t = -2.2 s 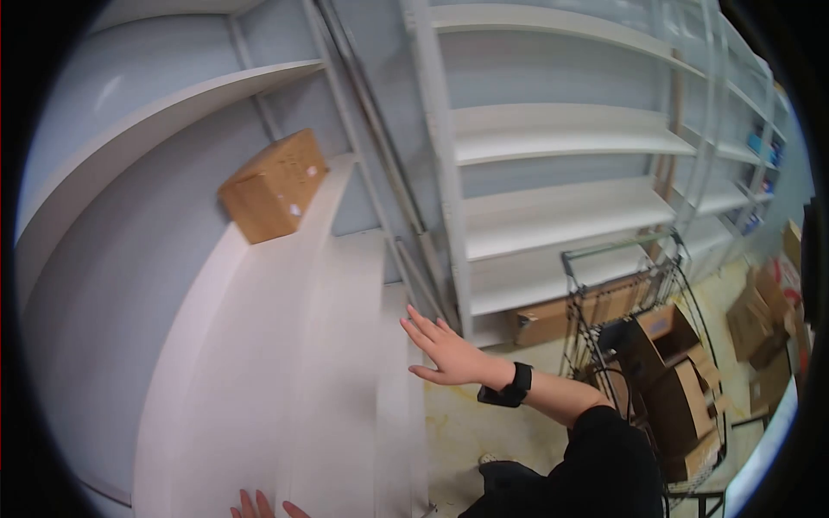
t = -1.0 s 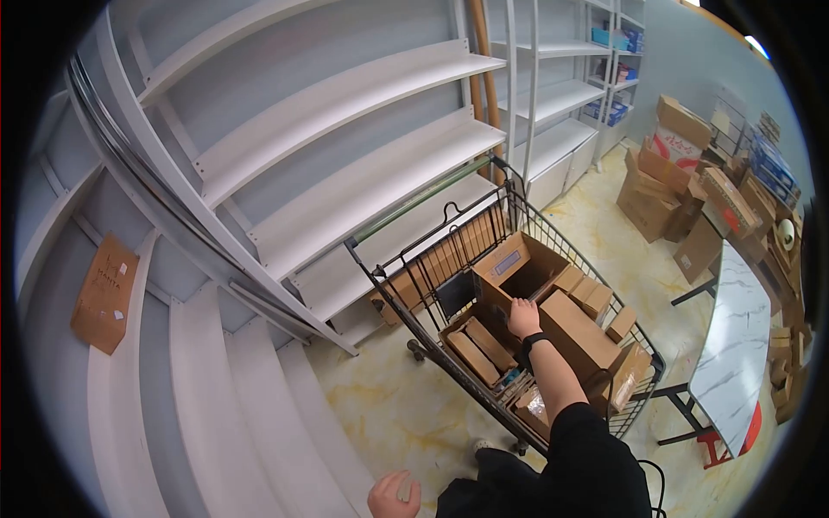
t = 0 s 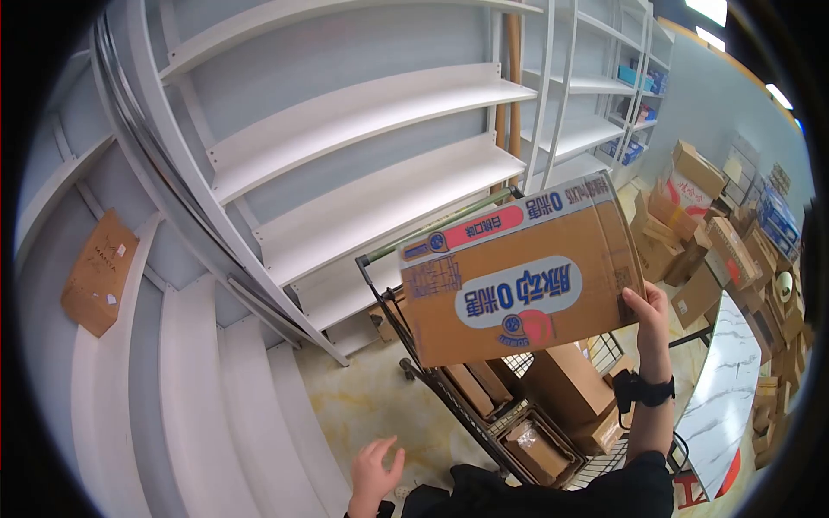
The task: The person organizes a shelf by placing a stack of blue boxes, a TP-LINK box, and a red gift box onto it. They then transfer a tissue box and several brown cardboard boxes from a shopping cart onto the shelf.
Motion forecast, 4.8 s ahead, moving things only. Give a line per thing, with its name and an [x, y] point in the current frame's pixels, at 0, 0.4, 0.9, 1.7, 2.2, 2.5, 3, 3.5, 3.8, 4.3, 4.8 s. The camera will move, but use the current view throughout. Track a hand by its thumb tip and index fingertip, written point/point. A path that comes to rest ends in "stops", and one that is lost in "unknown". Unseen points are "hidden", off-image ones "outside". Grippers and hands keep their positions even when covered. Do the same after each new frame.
printed drink carton with blue and pink logo: [521, 275] [336, 346] [189, 472] [179, 412] [106, 426] [100, 458] [97, 475] hidden hidden hidden hidden
left hand: [401, 453]/[394, 442] [277, 467]/[254, 445] outside/[193, 489] [194, 514]/[189, 509] unknown
right hand: [625, 288]/[620, 290] [540, 345]/[530, 333] [245, 492]/[233, 475] [200, 421]/[139, 360] [153, 382]/[155, 289] [116, 422]/[86, 349] [121, 442]/[99, 389] [158, 431]/[134, 392] [253, 404]/[240, 378] [532, 358]/[545, 339] [569, 380]/[588, 348]

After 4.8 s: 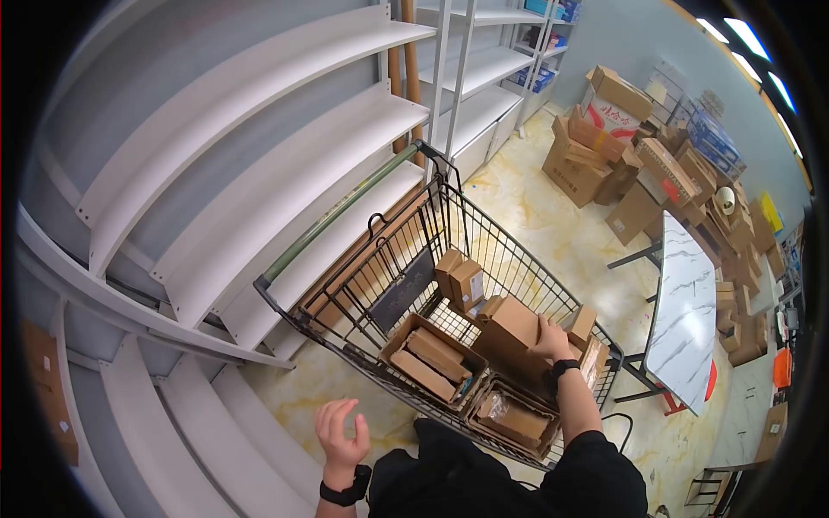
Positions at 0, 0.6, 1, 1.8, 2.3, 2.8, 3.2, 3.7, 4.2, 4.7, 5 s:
flat brown box with barcode label: [521, 342] [504, 345] [343, 362] [238, 488] [241, 486] [220, 485] [194, 450] [162, 448] [147, 438] [141, 421] [145, 419]
left hand: [358, 416]/[353, 404] [363, 404]/[353, 384] [226, 415]/[243, 375] outside outside outside/[166, 509] [214, 500]/[179, 491] [216, 512]/[196, 512] [183, 463]/[162, 464] [172, 446]/[154, 446] [177, 442]/[153, 443]
right hand: [528, 354]/[542, 315] [536, 406]/[555, 356] [411, 465]/[401, 463] [254, 469]/[231, 413] [271, 450]/[210, 399] [264, 458]/[225, 432] [239, 461]/[230, 436] [172, 463]/[183, 464] [160, 447]/[172, 429] [210, 435]/[214, 414] [228, 426]/[236, 408]

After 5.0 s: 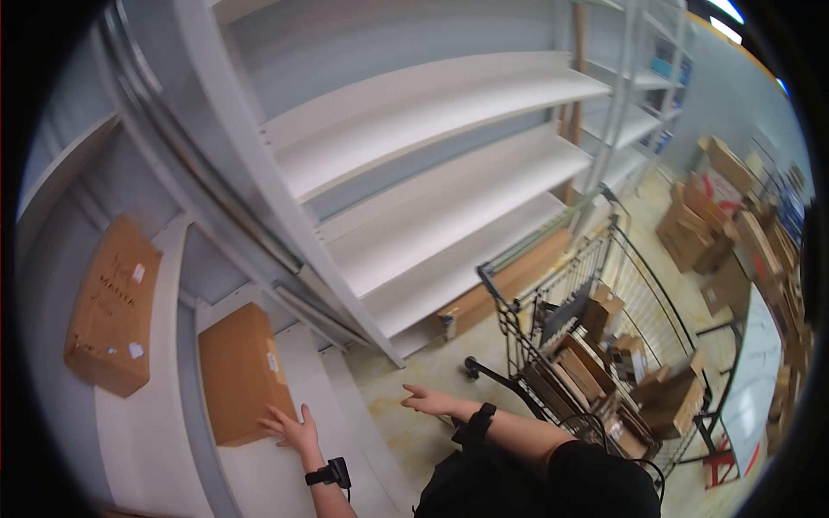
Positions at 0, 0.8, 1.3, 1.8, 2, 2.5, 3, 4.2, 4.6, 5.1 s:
small narrow torn cardboard box: [574, 376] [574, 376] [571, 377] [585, 356] [604, 337] [631, 340] [619, 355] stops
open cardboard box holding assorted items: [570, 385] [570, 385] [570, 385] [570, 385] [570, 385] [570, 385] [571, 376] [622, 343] [665, 322] [561, 367]
left hand: [302, 410]/[267, 404] [591, 426]/[595, 401] [587, 428]/[591, 405] [587, 424]/[594, 403] [586, 423]/[594, 403] [585, 422]/[594, 402] [585, 421]/[593, 402] [562, 428]/[570, 409] [535, 372]/[537, 361] [495, 399]/[506, 376]
right hand: [402, 402]/[405, 386] [608, 387]/[609, 379] [594, 391]/[595, 389] [616, 365]/[619, 366] [629, 353]/[630, 353] [655, 351]/[656, 350] [572, 408]/[572, 402] [643, 369]/[644, 369] [689, 398]/[688, 393] [659, 388]/[654, 381]

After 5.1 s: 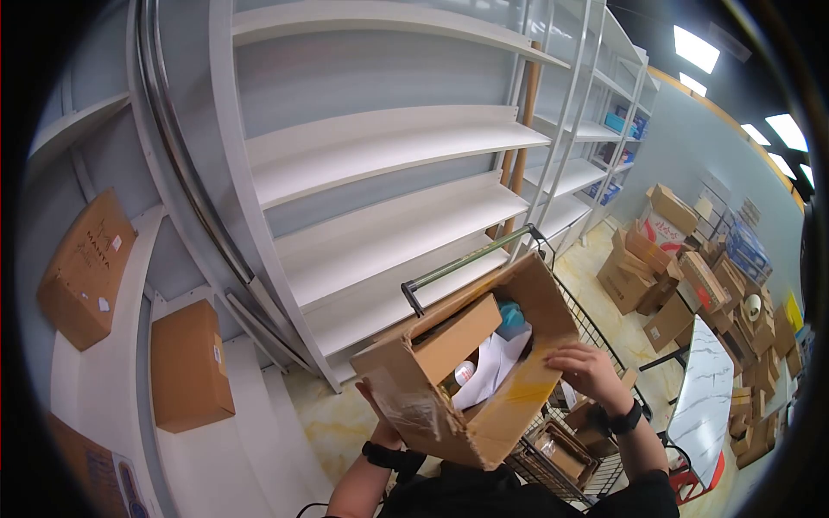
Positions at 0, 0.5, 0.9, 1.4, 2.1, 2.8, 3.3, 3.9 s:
small narrow torn cardboard box: [547, 378] [547, 378] [547, 378] [547, 378] [547, 378] [547, 378] [547, 378] [507, 366]
open cardboard box holding assorted items: [469, 363] [445, 344] [433, 321] [405, 330] [265, 514] outside outside outside
left hand: [411, 393]/[423, 377] [395, 416]/[423, 382] [429, 431]/[426, 383] [345, 435]/[361, 382] outside outside outside/[272, 514] [350, 456]/[352, 455]
right hand: [560, 374]/[551, 364] [532, 354]/[506, 348] [573, 323]/[534, 320] [534, 313]/[507, 310] [268, 455]/[239, 442] [224, 500]/[216, 499] [353, 423]/[346, 420] [499, 376]/[511, 359]

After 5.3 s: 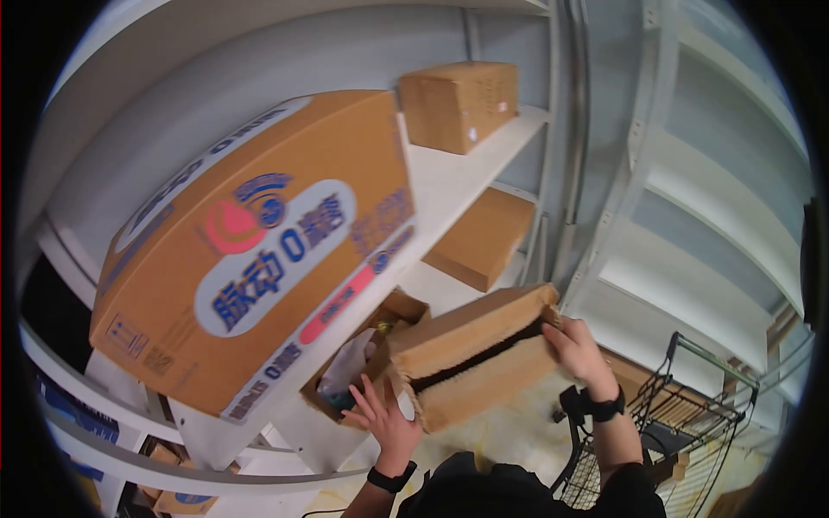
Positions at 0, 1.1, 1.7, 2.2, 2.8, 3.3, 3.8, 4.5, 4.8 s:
small narrow torn cardboard box: [477, 356] [381, 355] [376, 336] [376, 336] [376, 336] hidden hidden hidden hidden
open cardboard box holding assorted items: [360, 356] [360, 356] [387, 364] [378, 355] [408, 334] hidden hidden hidden hidden
wire shopping cart with green handle: [667, 421] [667, 421] [667, 421] [667, 421] [667, 421] [667, 421] [702, 481] [693, 478] [693, 485]
left hand: [417, 405]/[391, 382] [377, 406]/[346, 406] [375, 409]/[344, 412] [377, 396]/[363, 399] [472, 399]/[462, 393] [624, 419]/[631, 406] [643, 445]/[645, 441] [639, 445]/[644, 441] [646, 440]/[647, 436]
right hand: [549, 326]/[553, 341] [443, 325]/[446, 322] [420, 292]/[429, 276] [417, 313]/[430, 299] [535, 379]/[541, 364] [660, 515]/[662, 517] outside outside outside

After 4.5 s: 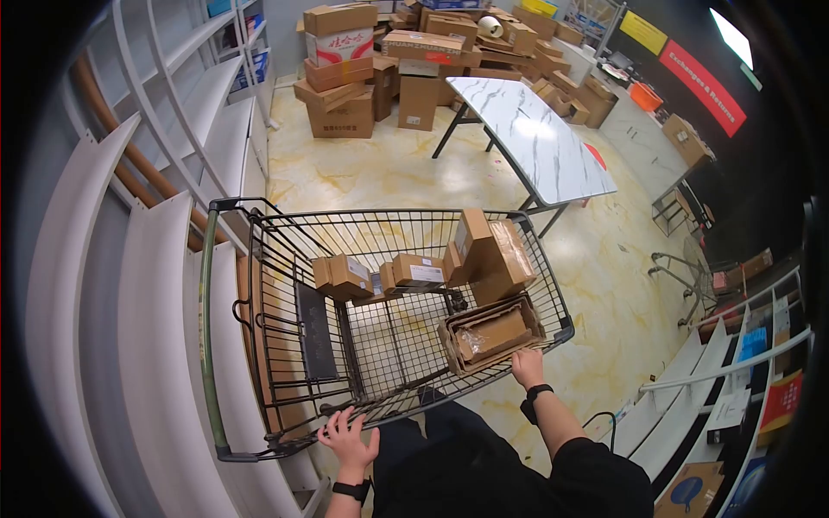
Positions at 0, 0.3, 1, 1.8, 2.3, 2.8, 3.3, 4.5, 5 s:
yellow-taped box with nested cardboard boxes: [491, 334] [491, 334] [492, 338] [489, 336] [518, 325] hidden hidden hidden hidden
wire shopping cart with green handle: [382, 324] [411, 342] [468, 298] [450, 292] [367, 449] stops
left hand: [377, 429]/[364, 420] [365, 424]/[356, 420] [455, 397]/[453, 400] [455, 397]/[452, 401] [453, 404]/[425, 393] unknown
right hand: [514, 355]/[516, 361] [510, 360]/[514, 360] [531, 323]/[535, 319] [533, 320]/[534, 318] [589, 301]/[590, 303] unknown

